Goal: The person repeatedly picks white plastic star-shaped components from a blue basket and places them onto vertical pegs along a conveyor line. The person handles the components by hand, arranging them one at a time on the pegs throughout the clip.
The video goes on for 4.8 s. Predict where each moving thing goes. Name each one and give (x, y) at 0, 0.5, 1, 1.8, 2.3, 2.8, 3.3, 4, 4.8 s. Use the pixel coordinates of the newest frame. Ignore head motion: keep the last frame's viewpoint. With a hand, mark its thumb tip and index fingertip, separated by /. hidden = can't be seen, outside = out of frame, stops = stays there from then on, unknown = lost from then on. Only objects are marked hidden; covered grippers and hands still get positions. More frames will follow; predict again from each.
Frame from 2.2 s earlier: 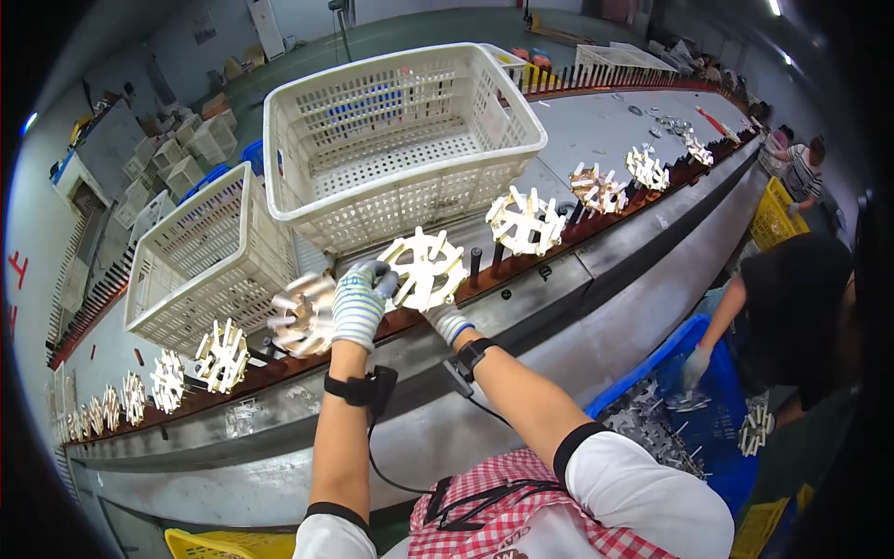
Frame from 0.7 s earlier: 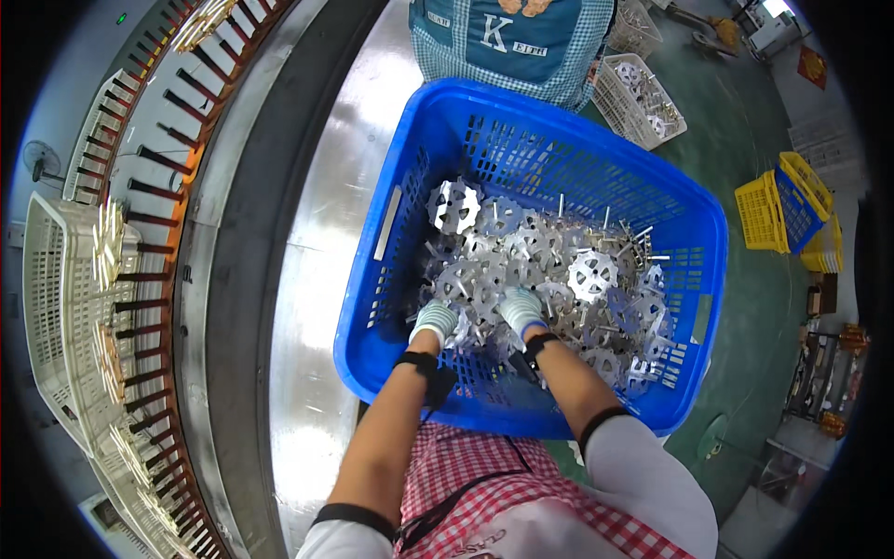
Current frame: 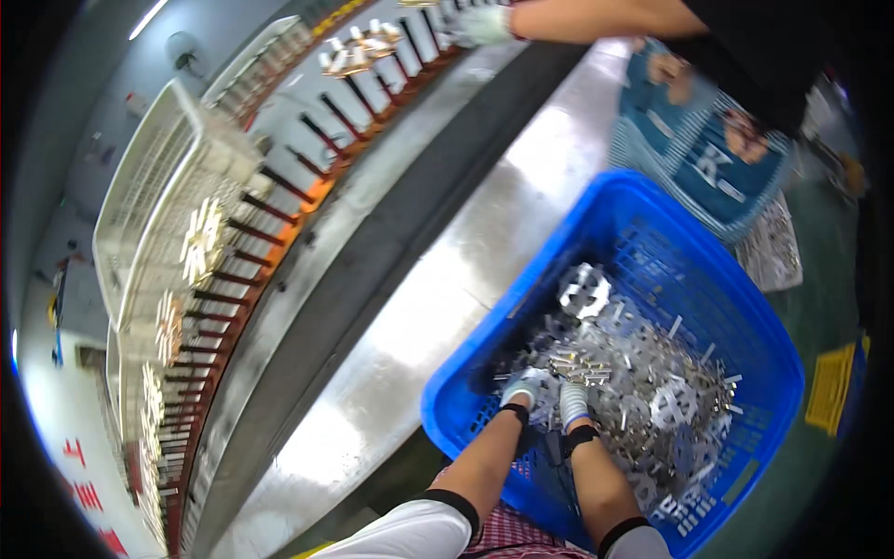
white star-shaped component: hidden (594, 363) (363, 332) (246, 212) (239, 239) (208, 318) (208, 318) (178, 375) (172, 384)
white star-shaped component: (580, 368) (652, 375) (541, 433) (375, 481) (343, 450) (324, 432) (300, 428) (277, 432) (204, 433)
left hand: (549, 389)/(542, 384) (582, 370)/(582, 355) (373, 359)/(369, 325) (264, 232)/(255, 218) (258, 257)/(254, 244) (221, 355)/(215, 345) (200, 330)/(198, 324) (183, 347)/(182, 350) (178, 374)/(173, 376)
right hand: (561, 383)/(561, 381) (617, 379)/(624, 380) (612, 399)/(607, 369) (514, 429)/(510, 391) (474, 404)/(472, 384) (442, 392)/(445, 366) (418, 391)/(417, 368) (393, 393)/(394, 375) (307, 396)/(307, 374)

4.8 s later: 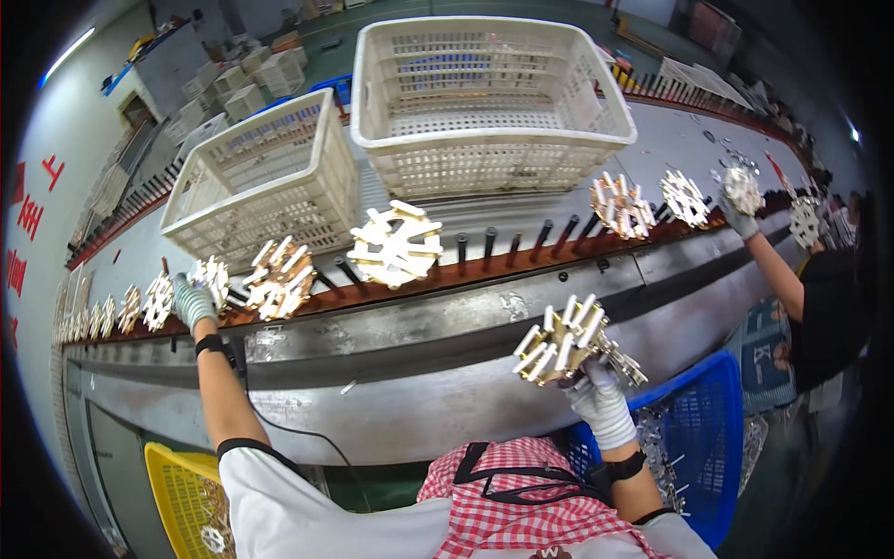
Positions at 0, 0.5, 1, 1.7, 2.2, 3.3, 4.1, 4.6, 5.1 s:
white star-shaped component: (210, 284) (188, 262) (188, 262) (188, 262) (188, 262) hidden hidden hidden hidden
white star-shaped component: (562, 340) (568, 260) (662, 224) (720, 209) (499, 232) (572, 164) (572, 164) hidden hidden
white star-shaped component: (622, 363) (646, 241) (654, 272) (719, 248) (756, 213) (797, 170) (804, 210) (693, 156) (760, 98)
left hand: (196, 283)/(185, 278) (220, 288)/(201, 275) (560, 326)/(553, 299) (572, 333)/(549, 289) (437, 306)/(451, 281) (532, 276)/(517, 274) (751, 211)/(765, 218) (677, 180)/(664, 173) (765, 223)/(755, 216)
right hand: (590, 359)/(583, 346) (568, 340)/(547, 311) (544, 356)/(550, 323) (586, 333)/(577, 308) (647, 286)/(637, 282) (739, 238)/(735, 231) (774, 285)/(773, 275) (777, 366)/(774, 367) (779, 441)/(773, 449)

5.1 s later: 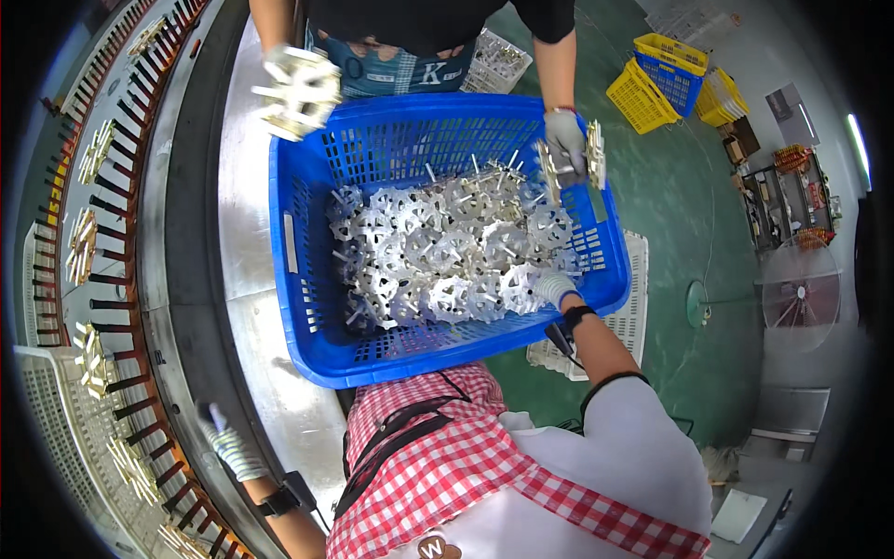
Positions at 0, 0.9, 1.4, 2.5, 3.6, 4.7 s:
copper and white star-shaped component: (525, 288) (396, 266) (258, 279) (195, 264) (244, 136) (118, 213)
gold and white star-shaped component: hidden hidden hidden (418, 114) (241, 107) (301, 32)
left hand: (213, 407)/(200, 401) (419, 326)/(410, 300) (318, 356)/(306, 327) (252, 301)/(242, 278) (267, 188)/(264, 183) (141, 232)/(133, 238)
right hand: (528, 279)/(531, 277) (451, 315)/(449, 318) (519, 293)/(522, 287) (414, 138)/(399, 147) (252, 120)/(243, 124) (298, 48)/(292, 48)

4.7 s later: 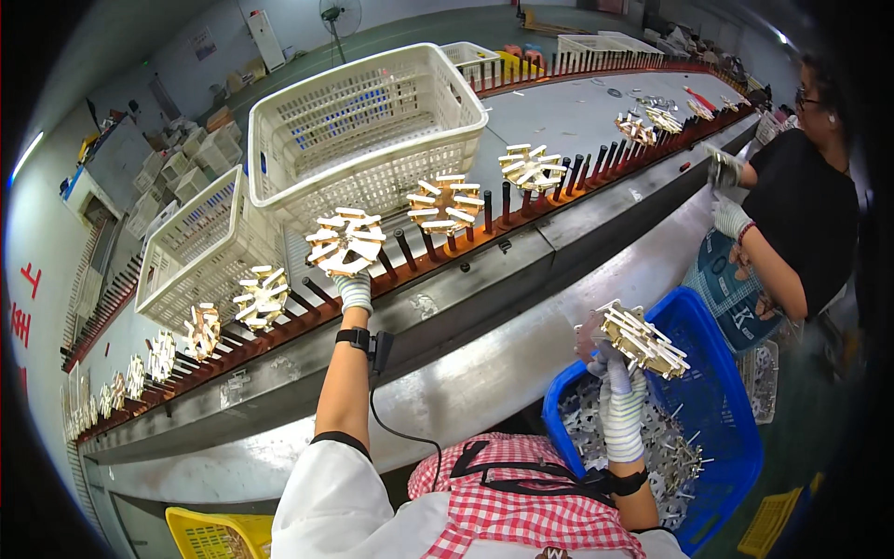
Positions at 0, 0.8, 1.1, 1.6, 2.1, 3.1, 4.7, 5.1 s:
gold and white star-shaped component: (645, 340) (663, 289) (667, 276) (706, 244) (744, 224) (761, 192) (647, 130) (647, 130)
gold and white star-shaped component: (615, 340) (723, 328) (725, 316) (740, 311) (761, 251) (773, 236) (747, 193) (757, 192)
left hand: (363, 259)/(355, 251) (614, 351)/(614, 337) (640, 314)/(642, 304) (682, 282)/(673, 260) (696, 287)/(691, 269) (734, 244)/(731, 232) (751, 204)/(747, 195) (748, 209)/(745, 202)
right hand: (617, 361)/(618, 344) (696, 337)/(670, 363) (699, 317)/(673, 327) (717, 289)/(706, 283) (748, 233)/(733, 227) (756, 222)/(744, 211) (755, 191)/(748, 189) (772, 181)/(768, 177)

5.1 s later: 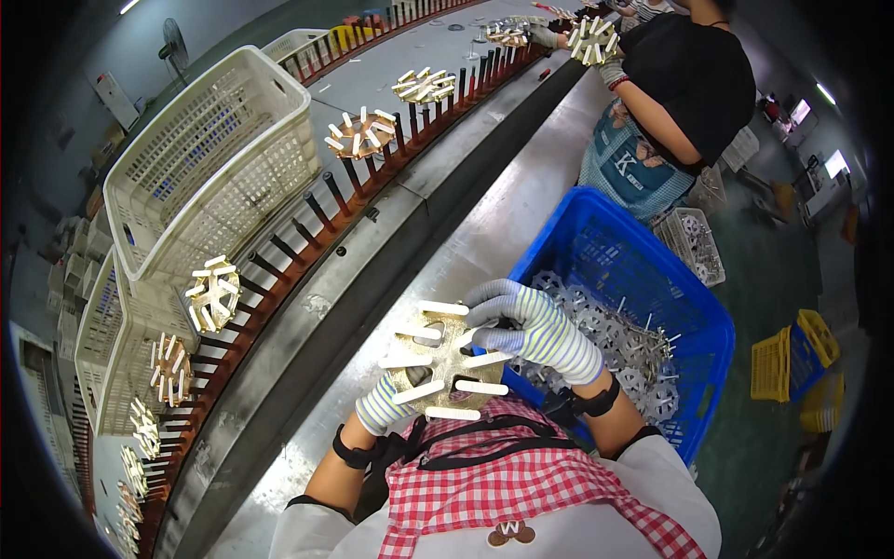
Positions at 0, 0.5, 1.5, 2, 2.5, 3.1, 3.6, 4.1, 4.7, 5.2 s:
gold and white star-shaped component: (444, 361) (341, 225) (233, 211) hidden hidden hidden hidden hidden hidden hidden
gold and white star-shaped component: hidden hidden hidden (700, 359) (794, 212) (808, 121) (796, 109) (738, 67) (742, 73) (599, 148)
gold and white star-shaped component: hidden hidden hidden hidden hidden hidden (726, 334) (740, 282) (602, 128) (511, 157)
left hand: (434, 386)/(440, 354) (362, 250)/(359, 229) (295, 236)/(279, 240) (594, 158)/(581, 154) (733, 272)/(726, 278) (737, 203)/(725, 198) (691, 189)/(682, 175) (646, 201)/(646, 189) (561, 244)/(566, 215) (503, 273)/(511, 226)
right hand: (482, 341)/(475, 324) (557, 245)/(550, 227) (663, 307)/(659, 315) (697, 389)/(696, 393) (737, 285)/(728, 290) (683, 379)/(681, 380) (722, 345)/(726, 346) (715, 260)/(714, 257) (602, 170)/(596, 143) (512, 205)/(494, 173)

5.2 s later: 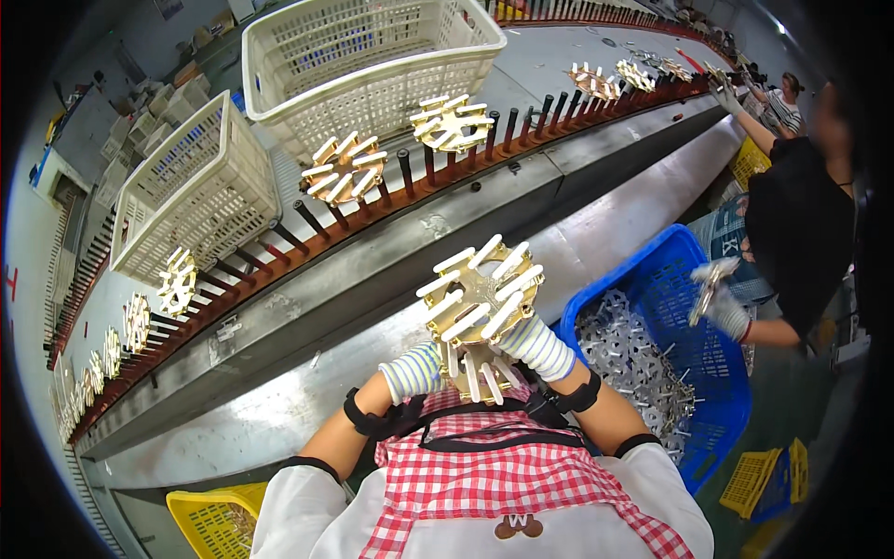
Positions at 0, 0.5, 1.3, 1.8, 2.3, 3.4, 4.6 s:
gold and white star-shaped component: (479, 366) (287, 372) (135, 320) (129, 299) (116, 261) (116, 261) hidden
gold and white star-shaped component: (481, 291) (465, 377) (453, 305) (406, 218) (438, 181) (282, 178) hidden
left hand: (460, 383)/(473, 346) (404, 376)/(406, 333) (189, 303)/(180, 302) (157, 298)/(156, 301) (335, 288)/(332, 278) (326, 178)/(316, 173) (736, 224)/(729, 228)
right hand: (475, 332)/(465, 302) (472, 348)/(443, 331) (429, 293)/(417, 280) (425, 192)/(390, 201) (437, 181)/(415, 183) (664, 231)/(662, 216) (699, 288)/(698, 293)

